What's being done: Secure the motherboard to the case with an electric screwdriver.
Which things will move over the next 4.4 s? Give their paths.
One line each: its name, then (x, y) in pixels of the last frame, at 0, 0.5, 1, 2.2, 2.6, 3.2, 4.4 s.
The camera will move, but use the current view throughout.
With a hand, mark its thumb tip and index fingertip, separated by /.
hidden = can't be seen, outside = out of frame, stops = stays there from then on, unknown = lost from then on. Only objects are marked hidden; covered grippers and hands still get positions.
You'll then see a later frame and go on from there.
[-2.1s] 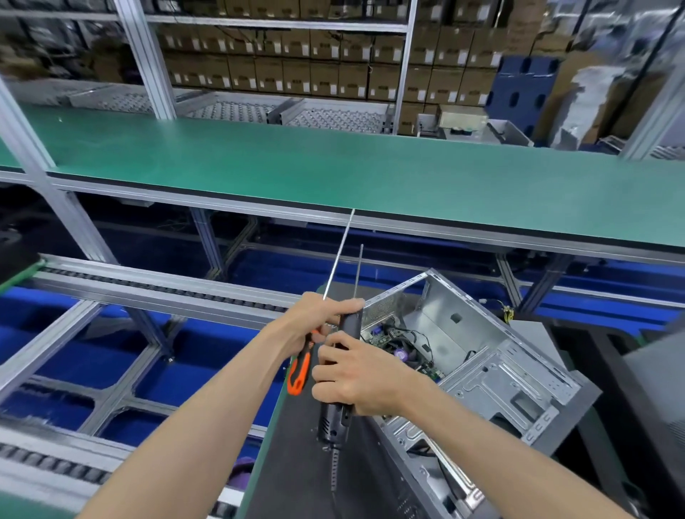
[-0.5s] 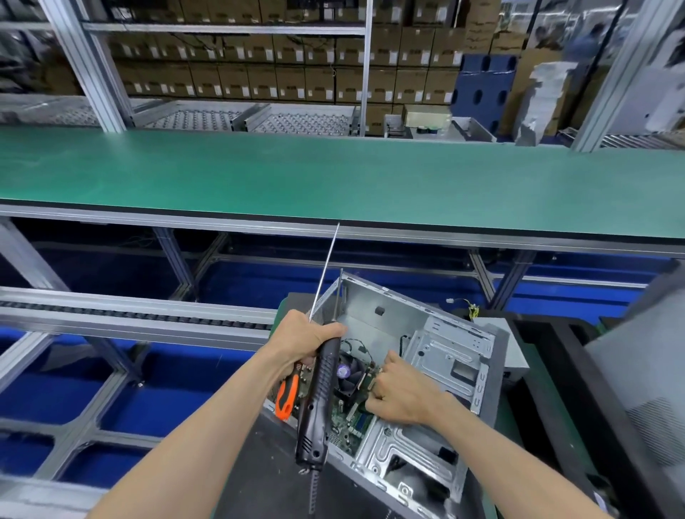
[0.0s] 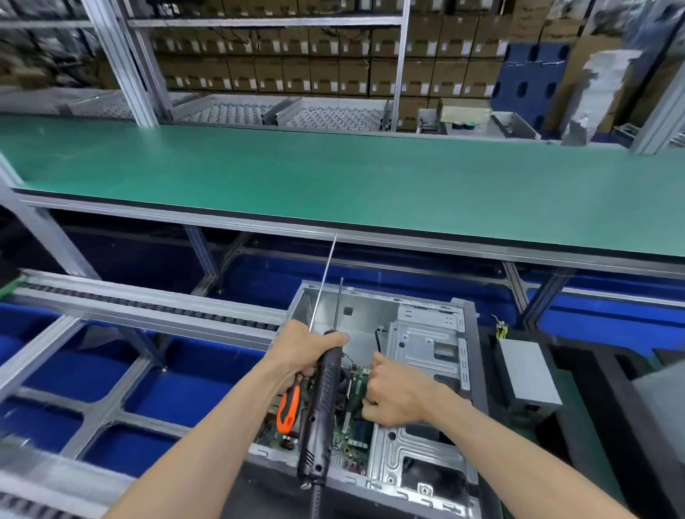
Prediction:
orange-handled screwdriver: (304, 351) (298, 355) (258, 400) outside outside outside (251, 500)
black electric screwdriver: (320, 409) (317, 411) (282, 478) outside outside outside outside
open computer case with installed board and fan: (372, 401) (372, 409) (368, 427) outside stops
left hand: (350, 335)/(325, 352) (342, 338)/(322, 356) (316, 378)/(289, 402) outside outside outside (259, 430)/(280, 473)
right hand: (360, 394)/(389, 400) (353, 385)/(362, 382) (333, 407)/(343, 400) outside outside outside outside

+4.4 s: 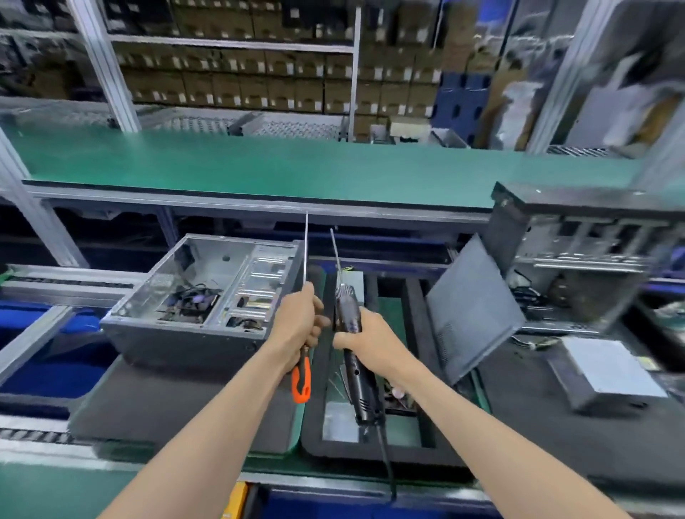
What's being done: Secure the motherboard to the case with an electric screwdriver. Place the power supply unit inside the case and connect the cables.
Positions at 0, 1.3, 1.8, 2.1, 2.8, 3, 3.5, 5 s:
orange-handled screwdriver: (304, 321) (374, 321) (334, 334) (302, 344) (259, 365) (261, 369) (265, 370) (264, 364)
black electric screwdriver: (354, 351) (432, 338) (394, 338) (340, 349) (281, 357) (282, 363) (287, 369) (298, 331)
left hand: (306, 282)/(319, 306) (368, 298)/(383, 310) (324, 320)/(337, 323) (295, 342)/(308, 338) (264, 356)/(261, 368) (268, 361)/(263, 370) (274, 367)/(258, 374) (275, 339)/(270, 342)
right hand: (334, 339)/(350, 333) (392, 335)/(406, 326) (356, 342)/(369, 332) (317, 358)/(330, 348) (270, 368)/(285, 365) (271, 373)/(289, 370) (275, 372)/(293, 367) (330, 319)/(338, 326)

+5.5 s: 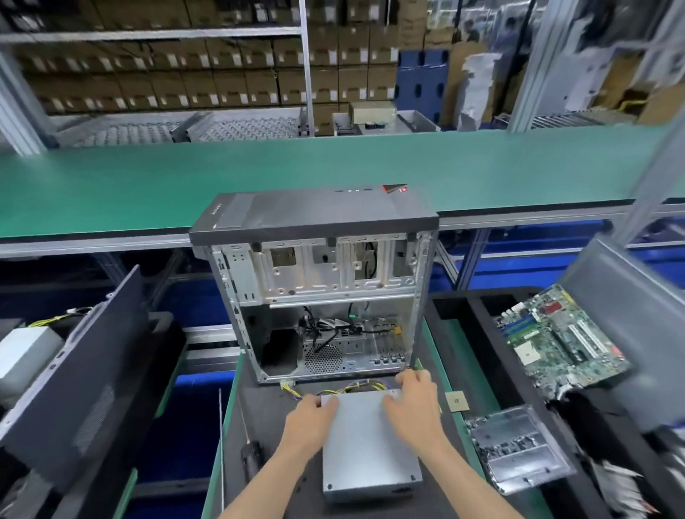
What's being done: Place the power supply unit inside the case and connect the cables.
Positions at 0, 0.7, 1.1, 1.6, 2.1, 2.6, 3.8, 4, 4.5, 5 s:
gray power supply with yellow cables: (367, 443) (368, 455) (372, 475) (373, 465) (394, 485) (516, 433) (486, 357) (480, 360) (483, 358) (478, 353)
green motherboard: (561, 342) (561, 342) (561, 342) (561, 342) (561, 342) (561, 342) (561, 342) (561, 342) (561, 342) (542, 343)
left hand: (330, 396)/(330, 406) (337, 377)/(347, 394) (354, 373)/(356, 368) (373, 424)/(380, 414) (395, 392)/(406, 404) (542, 326)/(534, 331) (459, 303)/(454, 302) (454, 309)/(451, 301) (488, 322)/(484, 306) (533, 344)/(531, 324)
right hand: (389, 391)/(395, 382) (375, 397)/(380, 389) (388, 419)/(384, 408) (403, 464)/(393, 405) (412, 498)/(409, 442) (518, 427)/(546, 379) (467, 336)/(509, 306) (460, 335)/(493, 310) (503, 328)/(520, 316) (581, 337)/(595, 322)

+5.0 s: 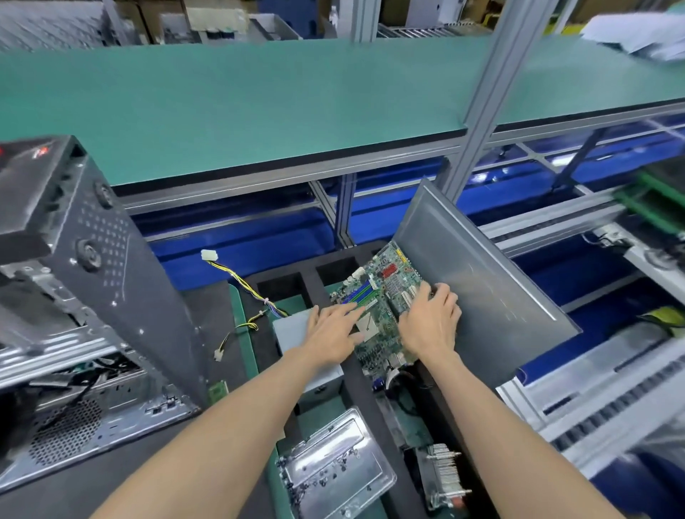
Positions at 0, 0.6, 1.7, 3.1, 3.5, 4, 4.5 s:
green motherboard: (385, 310) (382, 311) (357, 372) outside outside outside outside
left hand: (362, 331)/(362, 302) (359, 337)/(364, 306) (290, 406)/(270, 376) outside outside outside outside
right hand: (409, 313)/(424, 291) (406, 301)/(423, 289) (415, 381)/(450, 349) outside outside outside outside

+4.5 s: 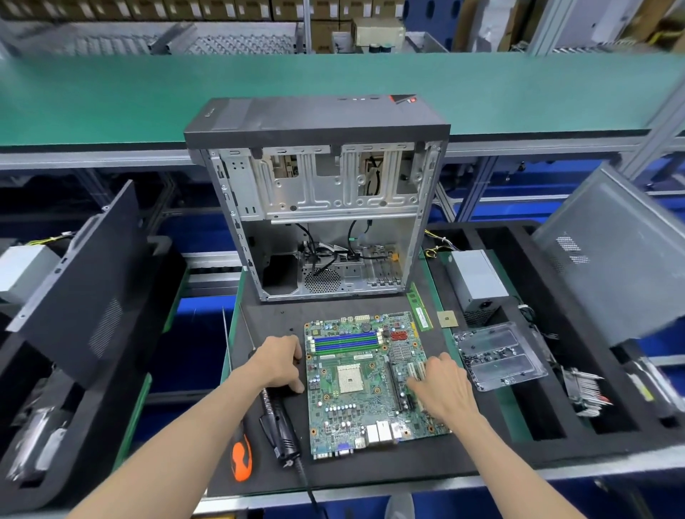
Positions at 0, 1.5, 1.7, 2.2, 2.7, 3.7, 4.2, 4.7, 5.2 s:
small square CPU chip: (447, 319) (447, 319) (447, 319) (447, 319) (442, 318) (365, 367) (359, 372) (351, 378) (343, 376)
left hand: (302, 390)/(298, 360) (363, 363)/(355, 362) (363, 356)/(357, 364) (362, 359)/(356, 365) (361, 360)/(354, 364) (357, 355)/(349, 361) (357, 397)/(351, 361) (354, 399)/(352, 366) (349, 388)/(343, 364)
right hand: (411, 375)/(431, 385) (356, 350)/(367, 348) (376, 346)/(379, 337) (441, 332)/(436, 318) (453, 324)/(441, 305) (365, 382)/(360, 356) (364, 389)/(363, 358) (354, 399)/(356, 365) (375, 383)/(354, 359)

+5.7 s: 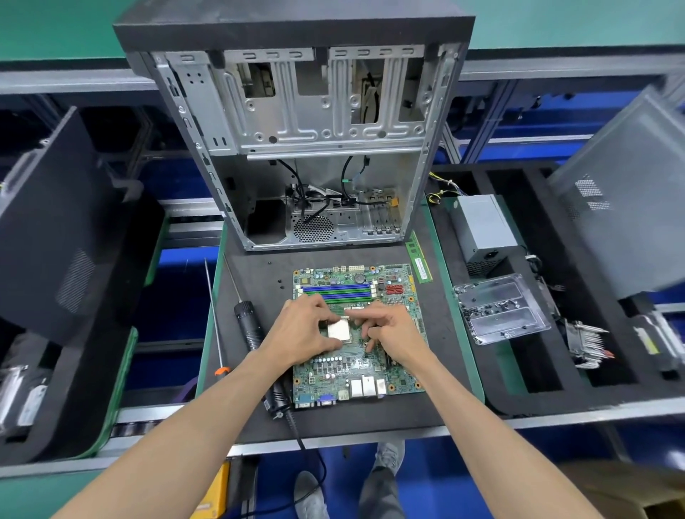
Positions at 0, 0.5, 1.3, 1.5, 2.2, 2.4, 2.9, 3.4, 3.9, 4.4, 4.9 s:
left hand: (346, 341)/(340, 313) (345, 344)/(340, 314) (344, 323)/(343, 309) (344, 326)/(340, 312) (344, 326)/(341, 312) (345, 326)/(340, 312) (341, 320)/(333, 308) (304, 302)/(295, 277) (305, 304)/(292, 281) (307, 305)/(293, 282) (324, 305)/(326, 284)
right hand: (376, 336)/(348, 312) (374, 335)/(346, 312) (369, 333)/(348, 317) (374, 331)/(356, 315) (347, 344)/(351, 339) (348, 346)/(357, 330) (346, 337)/(356, 320) (381, 300)/(377, 276) (422, 272)/(433, 265) (427, 287)/(432, 288) (421, 295)/(425, 291)

